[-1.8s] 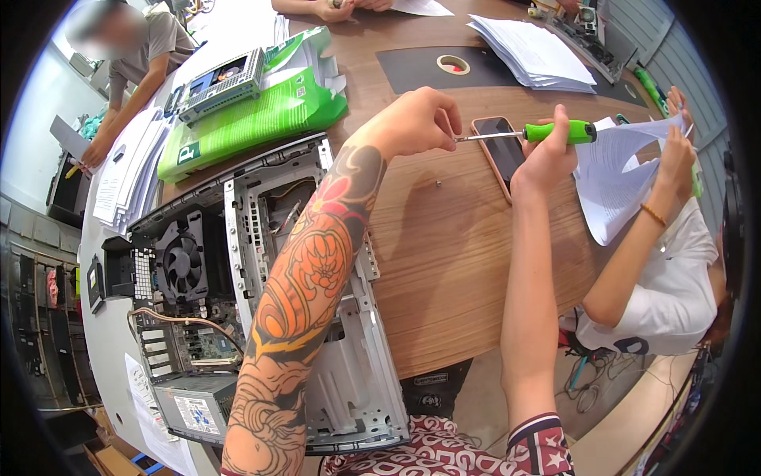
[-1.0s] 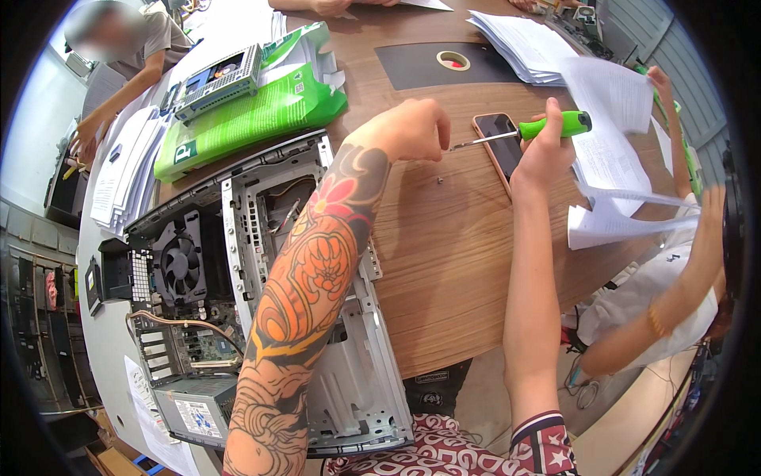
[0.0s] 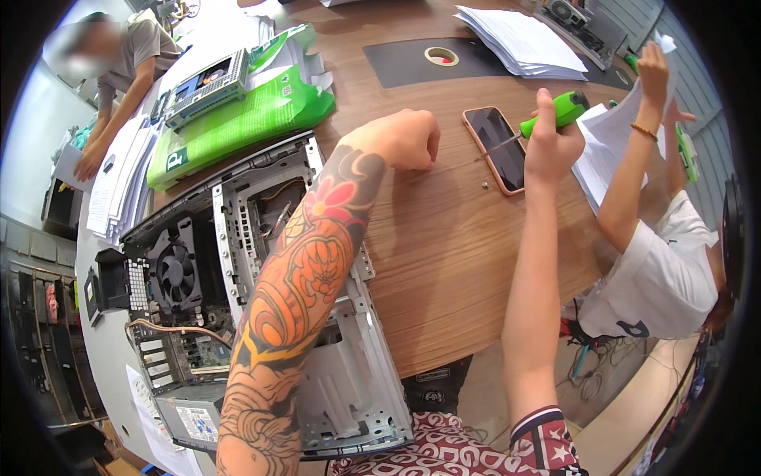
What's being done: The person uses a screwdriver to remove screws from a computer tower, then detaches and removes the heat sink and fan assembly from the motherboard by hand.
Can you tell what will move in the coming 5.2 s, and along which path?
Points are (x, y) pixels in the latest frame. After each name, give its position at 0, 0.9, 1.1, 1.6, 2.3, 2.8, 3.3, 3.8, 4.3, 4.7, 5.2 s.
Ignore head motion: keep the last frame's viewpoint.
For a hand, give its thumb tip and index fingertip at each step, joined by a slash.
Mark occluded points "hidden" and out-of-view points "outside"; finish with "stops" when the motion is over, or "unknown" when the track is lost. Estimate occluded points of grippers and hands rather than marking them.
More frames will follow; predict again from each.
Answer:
green-handled screwdriver: (533, 126) (521, 125) (514, 133) (521, 143) (519, 143) (511, 144) (510, 145) (511, 149) (516, 151) stops
small silver screw: (485, 155) (480, 174) (459, 167) (433, 174) (418, 157) (415, 152) (413, 149) (412, 146) (410, 143) (405, 137) (393, 131)
small silver screw: (484, 186) (477, 178) (455, 171) (430, 178) (411, 163) (410, 158) (400, 156) (398, 154) hidden hidden hidden
left hand: (425, 167)/(422, 159) (423, 165)/(420, 159) (431, 129)/(430, 124) (396, 173)/(400, 163) (399, 173)/(401, 161) (401, 168)/(400, 157) (394, 167)/(396, 157) (392, 168)/(392, 158) (397, 158)/(395, 149) (391, 154)/(389, 144) (382, 147)/(381, 138)
right hand: (543, 89)/(533, 110) (498, 98)/(509, 125) (504, 93)/(505, 123) (544, 94)/(533, 121) (551, 100)/(533, 122) (542, 109)/(524, 124) (539, 106)/(520, 119) (534, 110)/(519, 126) (554, 122)/(530, 133) (565, 124)/(532, 135) (574, 122)/(531, 136)

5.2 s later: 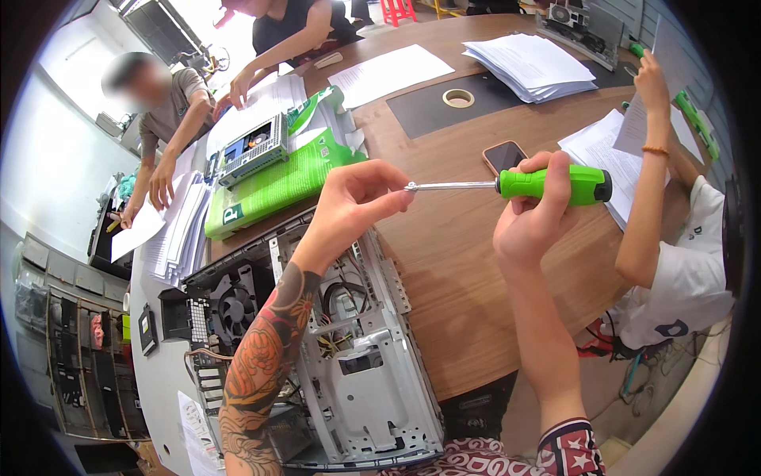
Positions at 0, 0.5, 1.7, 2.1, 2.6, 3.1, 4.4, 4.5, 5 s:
small silver screw: (413, 186) (414, 186) (427, 194) (427, 191) (427, 191) (428, 190) (431, 191) stops
small silver screw: hidden hidden (425, 195) (424, 192) (425, 191) (426, 189) (431, 193) (431, 195) (476, 156)
left hand: (408, 199)/(407, 190) (408, 201)/(404, 190) (420, 208)/(416, 197) (418, 205)/(420, 192) stops
right hand: (562, 151)/(529, 170) (560, 144)/(534, 162) (556, 139)/(538, 160) (558, 135)/(537, 158) (558, 133)/(537, 160) (557, 137)/(536, 162) (557, 136)/(541, 158) stops

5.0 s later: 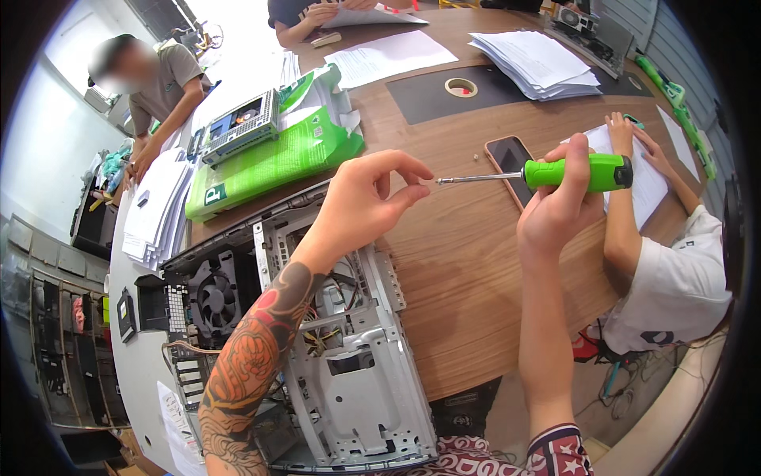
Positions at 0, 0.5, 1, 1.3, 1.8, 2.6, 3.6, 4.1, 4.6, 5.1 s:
green-handled screwdriver: (540, 174) (588, 168) (598, 174) (600, 173) (572, 167) (559, 172) (556, 172) (556, 172) (559, 174) (563, 176)
small silver screw: (441, 181) (505, 145) (527, 144) (527, 144) (477, 165) (461, 176) (459, 175) (460, 174) (462, 170) (464, 169)
small silver screw: (476, 156) (476, 156) (468, 162) (464, 166) (455, 173) (456, 183) (459, 180) stops
left hand: (418, 198)/(426, 180) (427, 173)/(433, 162) (462, 141)/(465, 139) (462, 136)/(464, 137) (449, 172)/(452, 172) (453, 175)/(456, 191) (457, 174)/(459, 187) (452, 177)/(460, 189) (448, 174)/(456, 185) (453, 182)/(452, 163)
right hand: (579, 135)/(560, 155) (624, 143)/(596, 159) (631, 158)/(602, 170) (633, 156)/(605, 169) (608, 138)/(586, 159) (602, 138)/(574, 164) (599, 135)/(573, 163) (595, 138)/(570, 164) (599, 141)/(571, 163) (601, 149)/(580, 163)

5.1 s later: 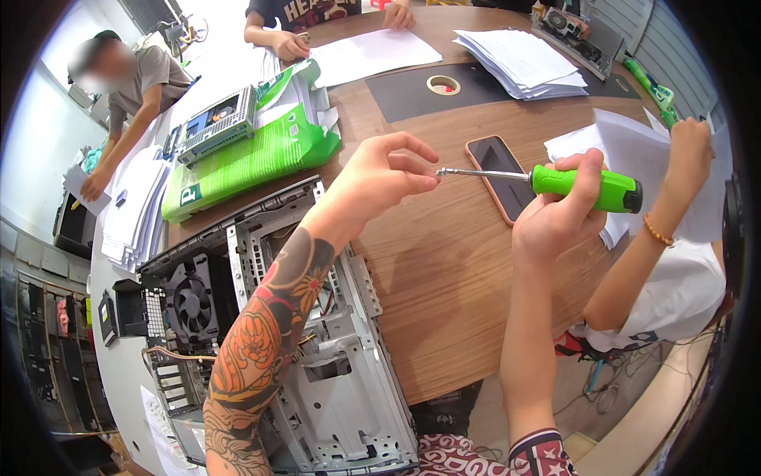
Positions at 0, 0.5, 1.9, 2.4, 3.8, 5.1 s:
left hand: (432, 183)/(432, 163) (444, 188)/(448, 151) (448, 189)/(448, 138) (448, 190)/(449, 145) (445, 195)/(452, 153) (445, 195)/(454, 155)
right hand: (588, 153)/(566, 167) (616, 149)/(581, 171) (601, 151)/(570, 169) (603, 153)/(570, 171) (573, 145)/(554, 163) (575, 146)/(558, 162)

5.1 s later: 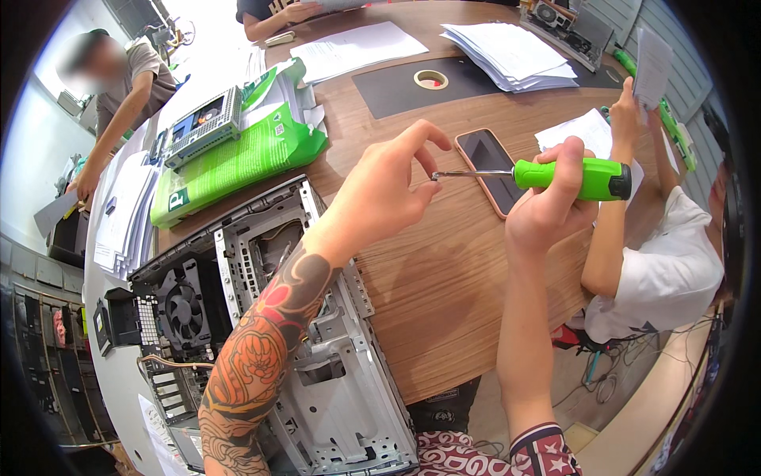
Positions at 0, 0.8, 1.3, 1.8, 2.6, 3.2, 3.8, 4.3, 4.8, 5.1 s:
green-handled screwdriver: (533, 175) (530, 174) (524, 174) (531, 165) (483, 166) (516, 166) (549, 157) (552, 150) (516, 154) (508, 172)
small silver screw: (434, 177) (434, 178) (430, 180) (445, 175) (424, 197) hidden hidden hidden hidden hidden
left hand: (435, 190)/(443, 149) (432, 190)/(443, 150) (431, 192)/(441, 154) (438, 186)/(448, 154) (399, 203)/(411, 186) (441, 198)/(437, 185) (457, 188)/(459, 176) (452, 146)/(457, 138) (344, 227)/(342, 222) (351, 230)/(347, 218)
right hand: (568, 137)/(550, 154) (562, 135)/(546, 151) (552, 139)/(534, 162) (558, 152)/(548, 138) (490, 126)/(484, 144) (525, 143)/(524, 152) (570, 145)/(569, 131) (576, 141)/(581, 130) (571, 125)/(538, 140) (544, 144)/(531, 161)

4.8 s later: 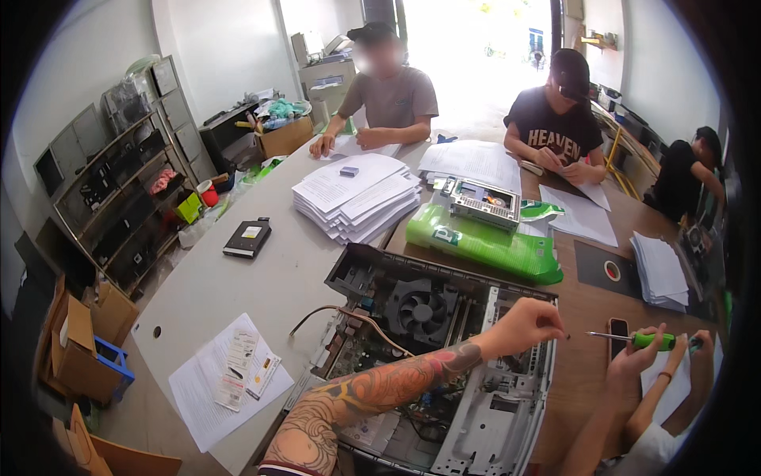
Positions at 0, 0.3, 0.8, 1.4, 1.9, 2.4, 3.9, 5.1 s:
green-handled screwdriver: (637, 340) (626, 351) (640, 358) (633, 360) (633, 361) (631, 360) (626, 348) (633, 355)
left hand: (559, 333)/(559, 330) (557, 337)/(558, 329) (590, 330)/(601, 320) (580, 347)/(592, 335) (580, 346)/(588, 340) (579, 348)/(593, 338) (574, 332)/(586, 323) (581, 335)/(585, 328)
right hand: (669, 334)/(651, 337) (651, 342)/(640, 349) (664, 352)/(653, 354) (659, 351)/(642, 359) (658, 351)/(644, 357) (654, 348)/(641, 356) (638, 331)/(633, 335) (648, 333)/(639, 349)

